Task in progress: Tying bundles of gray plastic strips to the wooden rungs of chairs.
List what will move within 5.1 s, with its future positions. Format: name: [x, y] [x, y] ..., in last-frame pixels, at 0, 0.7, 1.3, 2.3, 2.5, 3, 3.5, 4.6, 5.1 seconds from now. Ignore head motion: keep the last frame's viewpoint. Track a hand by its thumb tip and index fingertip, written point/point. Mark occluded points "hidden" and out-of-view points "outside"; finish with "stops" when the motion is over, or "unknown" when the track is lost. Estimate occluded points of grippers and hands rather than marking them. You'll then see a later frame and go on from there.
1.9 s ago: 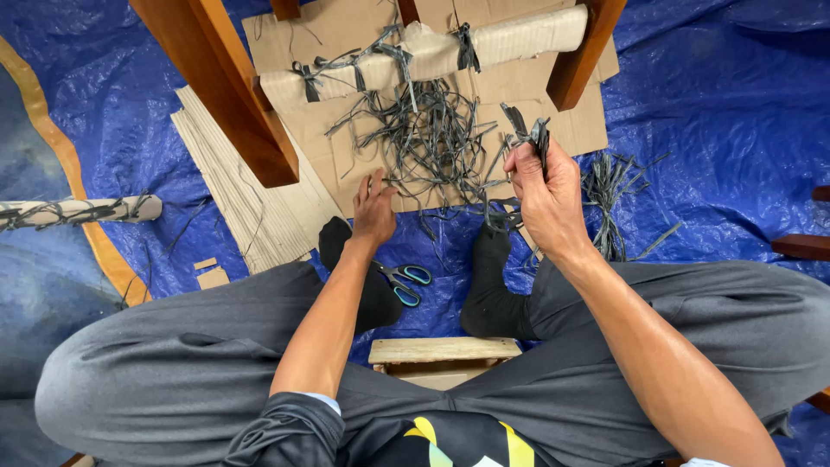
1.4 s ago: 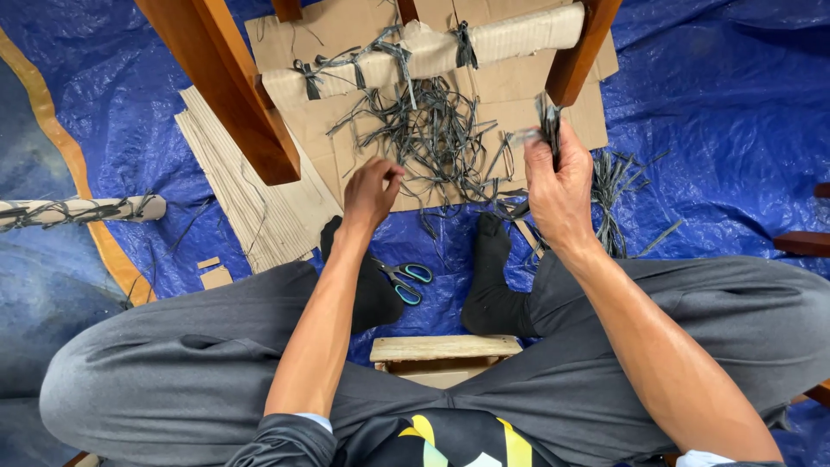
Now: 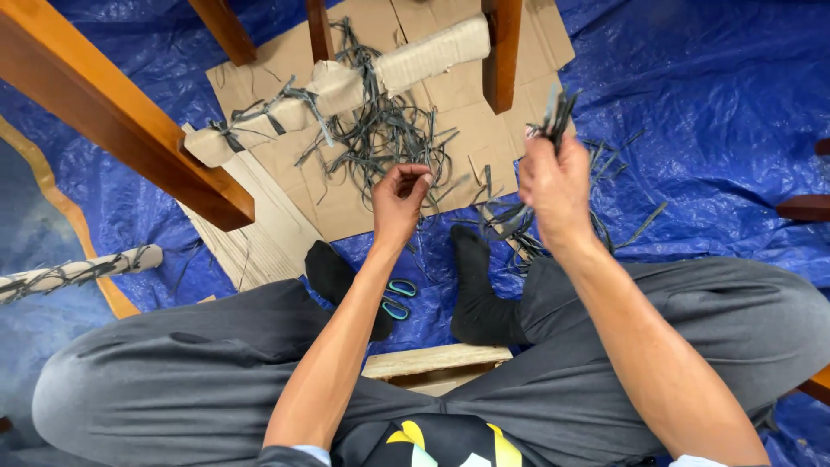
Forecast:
bundle of gray plastic strips: [555, 130] [491, 155] [520, 147] [559, 125] [555, 119] [509, 133] [487, 162] [501, 143] [515, 135]
gray plastic strip: [420, 223] [448, 188] hidden hidden hidden hidden hidden hidden hidden
gray plastic strip: hidden hidden hidden hidden [419, 187] [439, 138] [456, 201] hidden hidden
left hand: [428, 176]/[426, 171] [433, 226]/[431, 206] [411, 190]/[417, 182] [442, 204]/[432, 177] [430, 198]/[421, 177] [437, 163]/[434, 156] [458, 250]/[458, 238] [423, 170]/[421, 161] [482, 169]/[467, 153]
right hand: [527, 133]/[536, 158] [481, 147]/[451, 156] [500, 144]/[483, 169] [527, 127]/[542, 169] [530, 121]/[522, 158] [492, 141]/[476, 150] [475, 148]/[447, 157] [471, 148]/[465, 144] [495, 140]/[487, 146]

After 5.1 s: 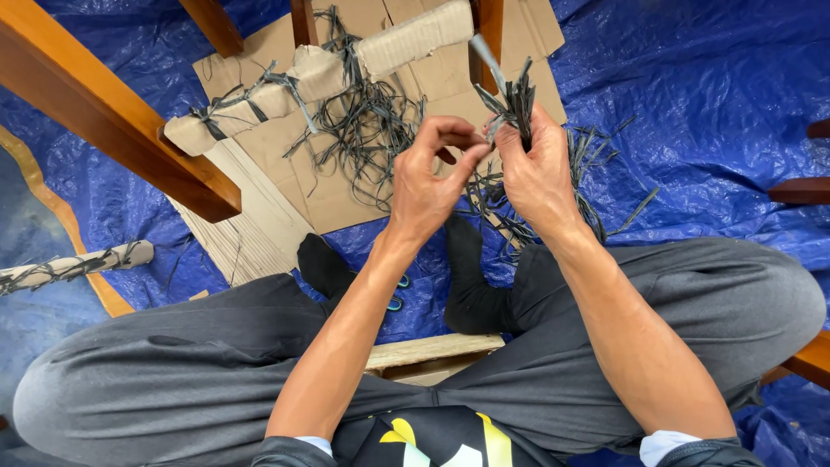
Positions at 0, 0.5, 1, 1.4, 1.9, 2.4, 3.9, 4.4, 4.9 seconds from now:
bundle of gray plastic strips: [519, 114] [570, 102] [501, 118] [534, 102] [564, 91] [531, 110] [564, 96] [546, 108] [501, 141]
left hand: [485, 149]/[470, 134] [424, 235]/[428, 218] [456, 138]/[445, 129] [462, 140]/[458, 131] [447, 217]/[431, 189] [405, 158]/[405, 147] [435, 196]/[426, 164] [403, 163]/[394, 147] [400, 179]/[403, 171]
right hand: [498, 119]/[490, 127] [546, 96]/[527, 126] [471, 125]/[476, 113] [512, 105]/[508, 111] [546, 93]/[526, 124] [502, 114]/[503, 113] [543, 96]/[528, 126] [515, 107]/[531, 143] [470, 142]/[460, 158]

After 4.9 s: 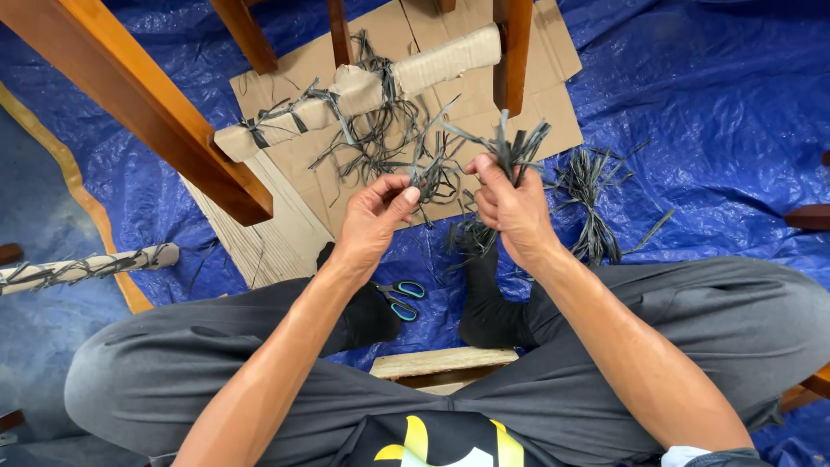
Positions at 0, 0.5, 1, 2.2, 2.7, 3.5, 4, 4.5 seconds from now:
bundle of gray plastic strips: [512, 161] [476, 177] [566, 136] [571, 120] [520, 132] [568, 127] [568, 126] [607, 102]
tangle of gray plastic strips: [433, 169] [433, 180] [409, 161] [418, 174] [424, 171] [430, 168] hidden hidden
left hand: [415, 194]/[418, 187] [426, 192]/[441, 192] [391, 166]/[399, 171] [401, 191]/[399, 198] [485, 134]/[478, 131] [412, 220]/[422, 202] [506, 173]/[529, 144] [467, 219]/[471, 195]
right hand: [482, 161]/[472, 176] [448, 185]/[459, 197] [548, 128]/[537, 150] [537, 121]/[531, 128] [504, 146]/[494, 163] [524, 138]/[537, 129] [534, 119]/[525, 132] [582, 103]/[566, 121]

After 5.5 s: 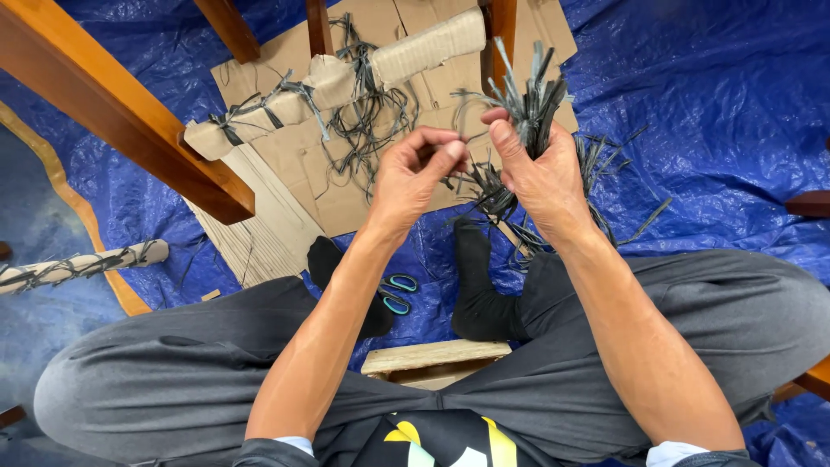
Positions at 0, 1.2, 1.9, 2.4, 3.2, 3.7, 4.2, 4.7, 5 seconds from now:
bundle of gray plastic strips: [533, 119] [586, 117] [547, 118] [550, 119] [547, 117] [550, 122] [523, 122] [556, 123] [547, 125]
left hand: [452, 144]/[457, 138] [437, 174]/[442, 166] [464, 135]/[467, 112] [439, 213]/[434, 184] [429, 192]/[426, 168] [391, 202]/[393, 193] [466, 188]/[474, 131] [388, 216]/[394, 203] [385, 228]/[389, 213]
right hand: [495, 125]/[486, 125] [547, 116]/[552, 150] [525, 119]/[511, 146] [521, 121]/[522, 161] [522, 117]/[512, 153] [522, 120]/[513, 146] [487, 131]/[486, 125] [527, 121]/[524, 128] [518, 119]/[510, 140]

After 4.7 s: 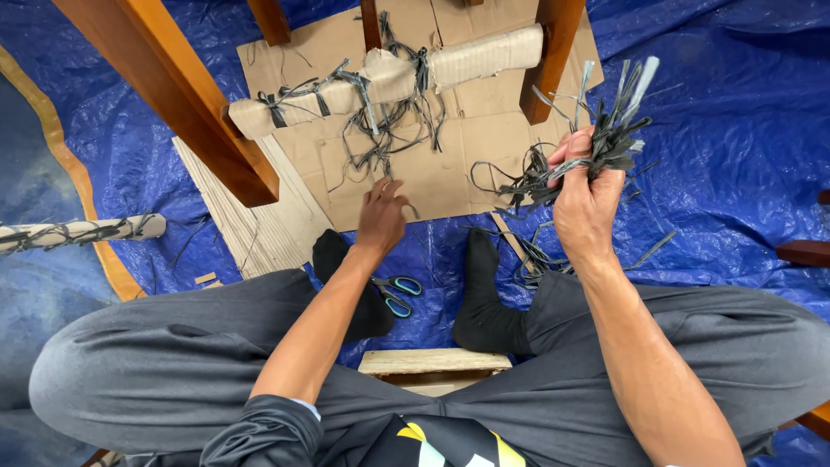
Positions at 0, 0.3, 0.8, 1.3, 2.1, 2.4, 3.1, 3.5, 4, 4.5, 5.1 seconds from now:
bundle of gray plastic strips: [604, 148] [593, 148] [576, 142] [596, 143] [588, 145] [590, 142] [558, 155] [545, 154] [597, 135] [602, 129] [553, 159]
gray plastic strip: hidden hidden hidden hidden hidden [375, 154] [454, 197] [489, 157] hidden hidden hidden
gray plastic strip: hidden hidden hidden hidden hidden hidden hidden hidden [427, 133] [437, 135] [422, 158]
left hand: [400, 216]/[408, 204] [393, 228]/[398, 213] [491, 190]/[500, 149] [442, 183]/[446, 160] [392, 183]/[389, 171] [400, 184]/[392, 169] [444, 200]/[437, 189] [478, 167]/[471, 150] [442, 187]/[438, 168] [451, 184]/[433, 153] [394, 168]/[389, 160]
right hand: [576, 142]/[569, 148] [567, 139]/[552, 159] [547, 143]/[533, 152] [567, 141]/[549, 158] [560, 149]/[549, 159] [558, 147]/[549, 164] [531, 148]/[508, 159] [517, 167]/[511, 190] [571, 138]/[561, 168] [574, 132]/[564, 161] [521, 173]/[517, 183]

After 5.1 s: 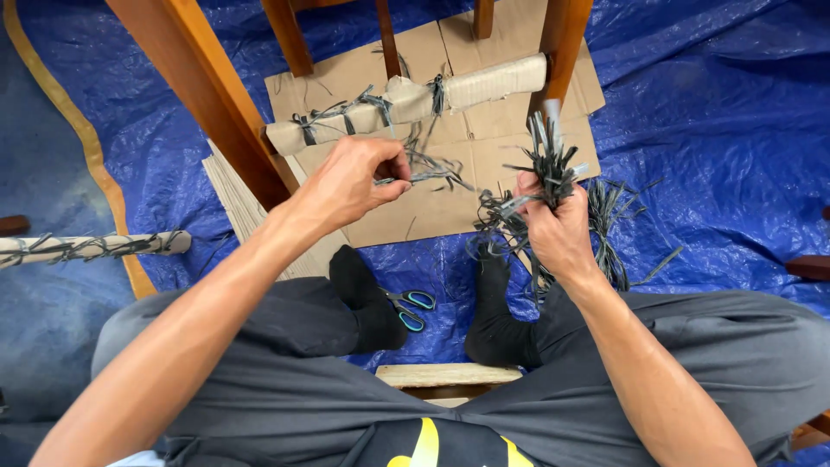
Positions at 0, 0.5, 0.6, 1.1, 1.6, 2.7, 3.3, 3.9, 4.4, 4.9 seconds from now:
bundle of gray plastic strips: [552, 176] [475, 211] [475, 207] [526, 170] [703, 151] [638, 130] [605, 140] [553, 149] [703, 130] [696, 127]
gray plastic strip: [431, 175] [437, 211] [435, 226] hidden hidden hidden hidden hidden hidden hidden
gray plastic strip: hidden hidden hidden [431, 204] [431, 204] [423, 168] [431, 177] [515, 161] hidden hidden
left hand: [404, 185]/[400, 177] [436, 209]/[432, 190] [434, 199]/[435, 181] [489, 271]/[495, 226] [426, 239]/[424, 221] [419, 186]/[417, 172] [429, 186]/[427, 183] [518, 168]/[515, 167] [444, 229]/[449, 216] [432, 232]/[432, 226]
right hand: [524, 189]/[520, 198] [475, 233]/[453, 227] [467, 222]/[447, 228] [495, 195]/[483, 204] [672, 147]/[631, 180] [608, 130]/[586, 157] [567, 146]/[552, 168] [515, 153]/[508, 160] [662, 116]/[646, 145] [659, 118]/[629, 153]

